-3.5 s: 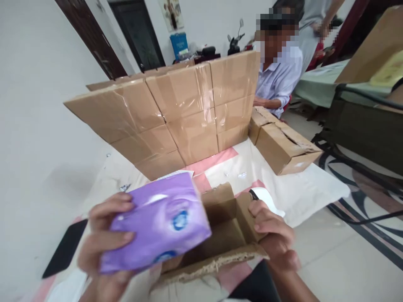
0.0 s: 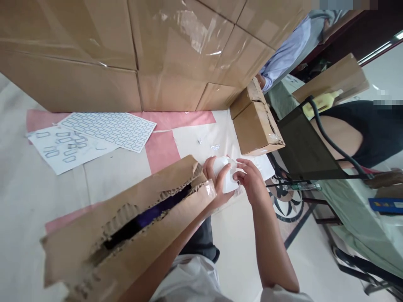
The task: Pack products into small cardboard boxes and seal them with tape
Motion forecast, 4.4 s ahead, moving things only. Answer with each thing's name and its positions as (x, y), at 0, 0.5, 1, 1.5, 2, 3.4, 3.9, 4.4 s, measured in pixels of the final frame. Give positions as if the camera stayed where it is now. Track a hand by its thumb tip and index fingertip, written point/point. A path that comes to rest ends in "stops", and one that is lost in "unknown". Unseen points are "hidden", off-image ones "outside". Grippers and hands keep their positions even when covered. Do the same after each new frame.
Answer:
white tape dispenser: (224, 174) (217, 168) (216, 165) (216, 166) (219, 167) (220, 169) (217, 166) (217, 166)
right hand: (240, 165)/(237, 163) (232, 157)/(231, 156) (229, 160)/(227, 160) (229, 167)/(233, 164) (226, 175)/(227, 186) (234, 185)/(234, 190) unknown

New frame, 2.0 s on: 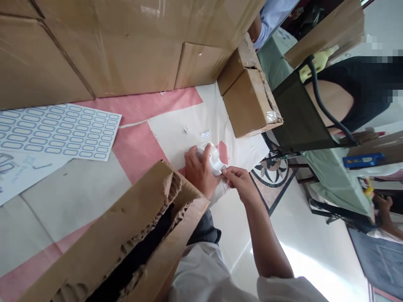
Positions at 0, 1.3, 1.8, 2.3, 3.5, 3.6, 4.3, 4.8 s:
small cardboard box with torn flaps: (123, 247) (123, 247) (123, 247) (123, 247) (127, 238) (128, 238) (111, 252) (111, 252)
left hand: (219, 167)/(208, 146) (217, 172)/(212, 149) (263, 275)/(260, 248) outside outside outside outside outside
right hand: (222, 168)/(224, 179) (231, 177)/(231, 182) unknown

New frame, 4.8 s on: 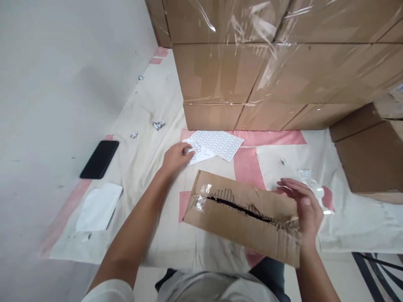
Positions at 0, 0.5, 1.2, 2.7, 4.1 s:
small cardboard box with torn flaps: (242, 216) (242, 216) (242, 216) (242, 216) (230, 219)
left hand: (192, 152)/(191, 150) (189, 150)/(191, 151) (188, 149)/(189, 153) (208, 157)/(208, 154) (210, 164)/(210, 160)
right hand: (304, 197)/(286, 188) (253, 163)/(238, 165) (212, 163)/(205, 156) (263, 166)/(256, 171) (256, 226)/(254, 228)

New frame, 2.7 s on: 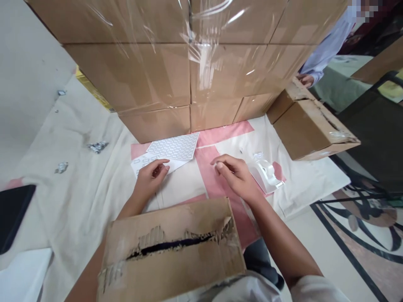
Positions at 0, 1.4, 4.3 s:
small cardboard box with torn flaps: (171, 250) (164, 248) (301, 145)
yellow snack box: (93, 91) hidden (77, 67)
left hand: (167, 167)/(169, 163) (172, 174)/(172, 170) (70, 85)/(85, 85)
right hand: (217, 162)/(214, 169) (226, 225)/(227, 226) (67, 83)/(76, 91)

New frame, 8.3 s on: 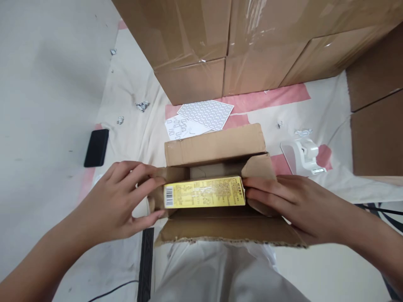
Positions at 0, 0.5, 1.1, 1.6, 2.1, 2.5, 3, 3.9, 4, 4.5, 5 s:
small cardboard box with shiny tape patches: (215, 186) (218, 173) (220, 165) (225, 166) (216, 167) (216, 172) stops
white tape dispenser: (302, 157) (302, 157) (302, 157) (302, 157) (302, 157) (302, 157) (305, 159) (315, 160) (314, 159) (321, 159) (305, 157)
left hand: (161, 203)/(164, 184) (171, 215)/(175, 172) (183, 187)/(158, 139) (170, 169)/(187, 165) (198, 200)/(206, 173) (313, 201)/(329, 177) (314, 175)/(311, 140) (319, 174)/(313, 141) (318, 173)/(313, 142) (318, 181)/(333, 158) (321, 215)/(318, 213)
right hand: (276, 205)/(247, 194) (264, 196)/(244, 178) (253, 172)/(269, 128) (260, 163)/(258, 148) (313, 155)/(304, 141) (334, 159)/(320, 166) (319, 159)/(318, 169) (322, 173)/(329, 191) (323, 173)/(329, 191) (332, 183)/(329, 198) (317, 221)/(317, 228)

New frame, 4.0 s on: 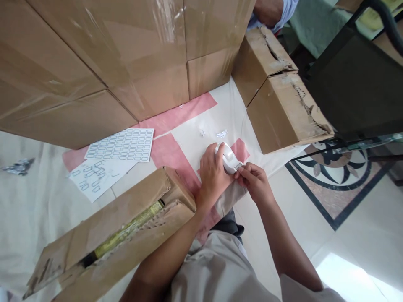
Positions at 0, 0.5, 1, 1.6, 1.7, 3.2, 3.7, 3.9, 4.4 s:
small cardboard box with shiny tape patches: (117, 239) (117, 239) (117, 239) (117, 239) (117, 239) (123, 222) (136, 229) (155, 214) (159, 215)
white tape dispenser: (229, 159) (230, 160) (218, 164) stops
left hand: (239, 166)/(224, 144) (240, 174)/(239, 154) (233, 222)/(234, 217) outside outside (81, 246)/(72, 230) (72, 188)/(78, 190) (88, 176)/(93, 170) (86, 175)/(94, 177)
right hand: (239, 168)/(248, 179) (247, 173)/(251, 185) (237, 223)/(240, 229) (204, 207)/(196, 183) (195, 213)/(182, 191) (146, 219)/(126, 214) (175, 169)/(168, 170) (170, 160)/(171, 163) (166, 161)/(168, 165)

